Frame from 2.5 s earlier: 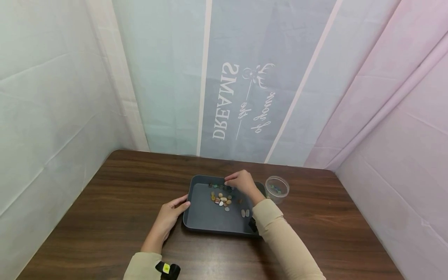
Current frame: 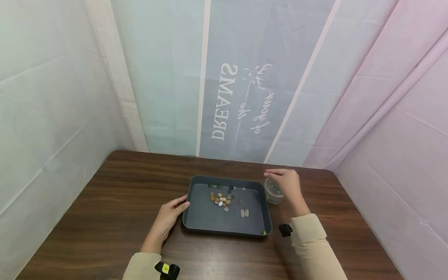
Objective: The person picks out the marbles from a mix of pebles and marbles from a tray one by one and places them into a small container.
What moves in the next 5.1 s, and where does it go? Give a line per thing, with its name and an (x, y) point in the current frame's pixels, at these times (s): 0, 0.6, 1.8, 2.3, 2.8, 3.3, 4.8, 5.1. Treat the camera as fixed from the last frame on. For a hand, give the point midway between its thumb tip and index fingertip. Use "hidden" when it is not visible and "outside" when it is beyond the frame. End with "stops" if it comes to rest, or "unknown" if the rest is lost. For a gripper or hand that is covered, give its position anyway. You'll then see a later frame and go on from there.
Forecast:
dark green glass marble: (265, 173) (277, 183) (275, 182) hidden hidden hidden hidden hidden
right hand: (270, 173) (283, 182) (281, 180) (278, 177) (265, 169) (237, 171) (221, 190) (220, 191)

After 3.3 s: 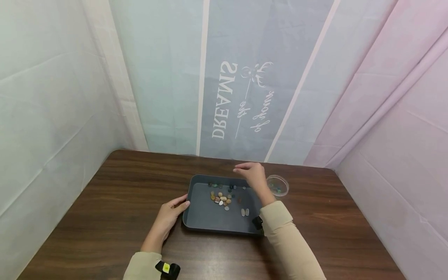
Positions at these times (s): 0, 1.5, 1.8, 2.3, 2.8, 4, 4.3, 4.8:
green glass marble: (221, 186) (220, 186) (219, 186) (220, 187) (220, 186) (276, 173) (280, 181) (279, 180)
right hand: (237, 170) (221, 189) (221, 190) (221, 190) (221, 187) (282, 173) (286, 179) (286, 179)

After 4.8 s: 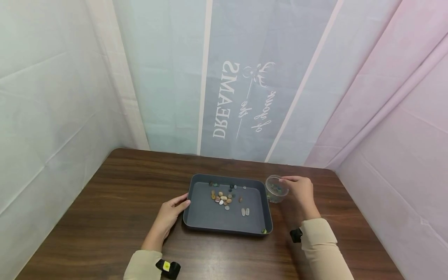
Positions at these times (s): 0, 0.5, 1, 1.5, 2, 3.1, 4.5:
right hand: (286, 180) (283, 179) (270, 172) (239, 167) (218, 175) (210, 185) (216, 186)

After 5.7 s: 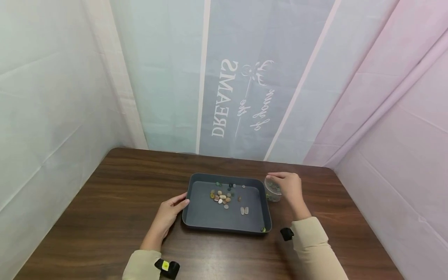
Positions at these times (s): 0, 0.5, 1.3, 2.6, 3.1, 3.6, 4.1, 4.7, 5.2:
dark glass marble: (267, 177) (277, 181) (278, 186) hidden hidden hidden hidden hidden hidden
left hand: (189, 199) (189, 199) (189, 199) (189, 199) (186, 187) (239, 204) (261, 221) (268, 232) (268, 233)
right hand: (271, 176) (283, 181) (284, 186) (270, 201) stops

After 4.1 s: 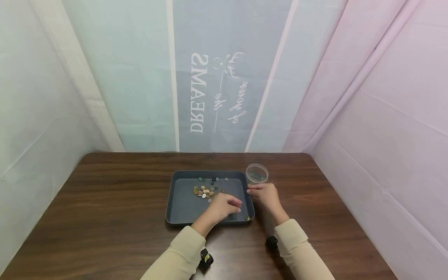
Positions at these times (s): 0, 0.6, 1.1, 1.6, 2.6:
yellow-green glass marble: (248, 219) (247, 217) (247, 217) (242, 186) (256, 165)
left hand: (245, 210) (252, 220) (252, 221) (247, 188) (261, 166)

